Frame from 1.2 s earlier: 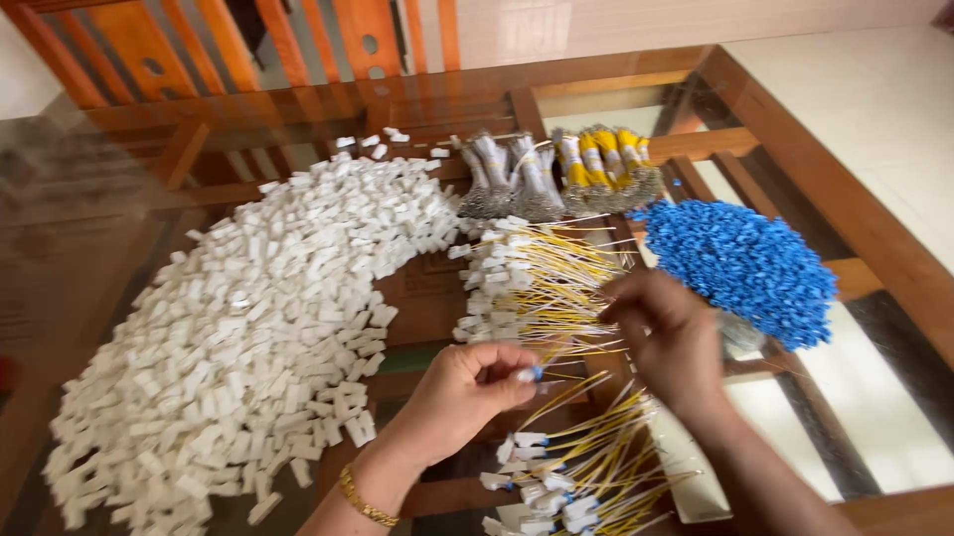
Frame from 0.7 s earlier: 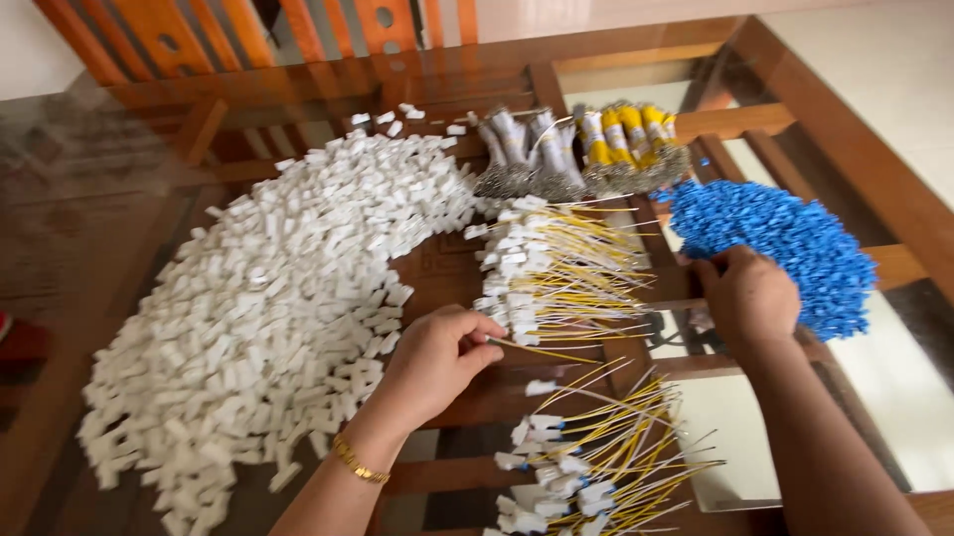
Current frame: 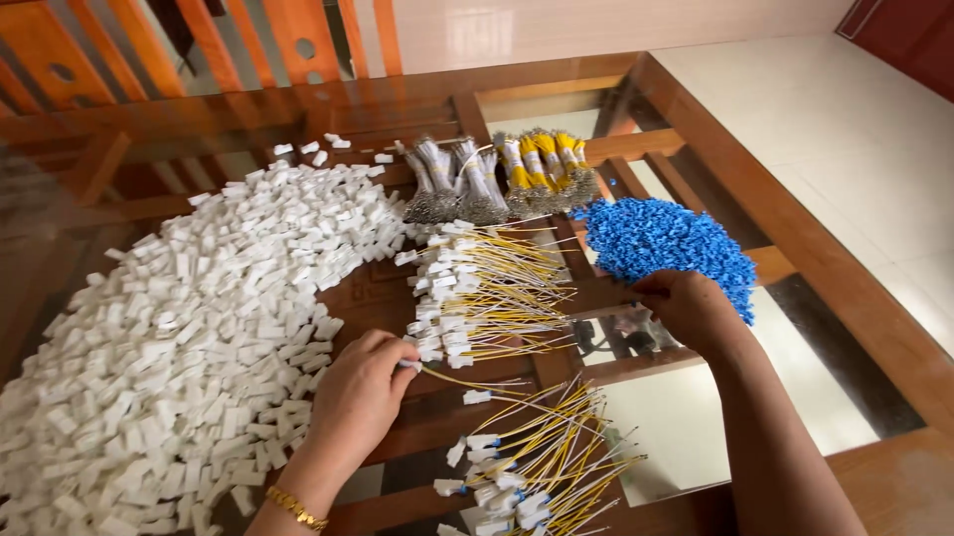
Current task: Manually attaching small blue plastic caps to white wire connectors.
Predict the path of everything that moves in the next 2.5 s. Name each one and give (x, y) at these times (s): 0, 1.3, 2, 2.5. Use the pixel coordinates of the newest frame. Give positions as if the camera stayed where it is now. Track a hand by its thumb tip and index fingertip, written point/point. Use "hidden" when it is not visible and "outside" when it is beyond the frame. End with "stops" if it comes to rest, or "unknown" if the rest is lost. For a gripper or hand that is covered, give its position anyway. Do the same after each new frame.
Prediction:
white connector with yellow and white wires: (414, 365) (476, 372) (471, 378) (464, 428)
small blue plastic cap: hidden (478, 367) (466, 383) (476, 429)
left hand: (410, 369)/(410, 363) (481, 393)/(489, 377) (460, 397)/(468, 375) (412, 367)/(411, 352)
right hand: (640, 296)/(635, 295) (486, 369)/(476, 357) (525, 359)/(502, 348) (623, 280)/(639, 286)

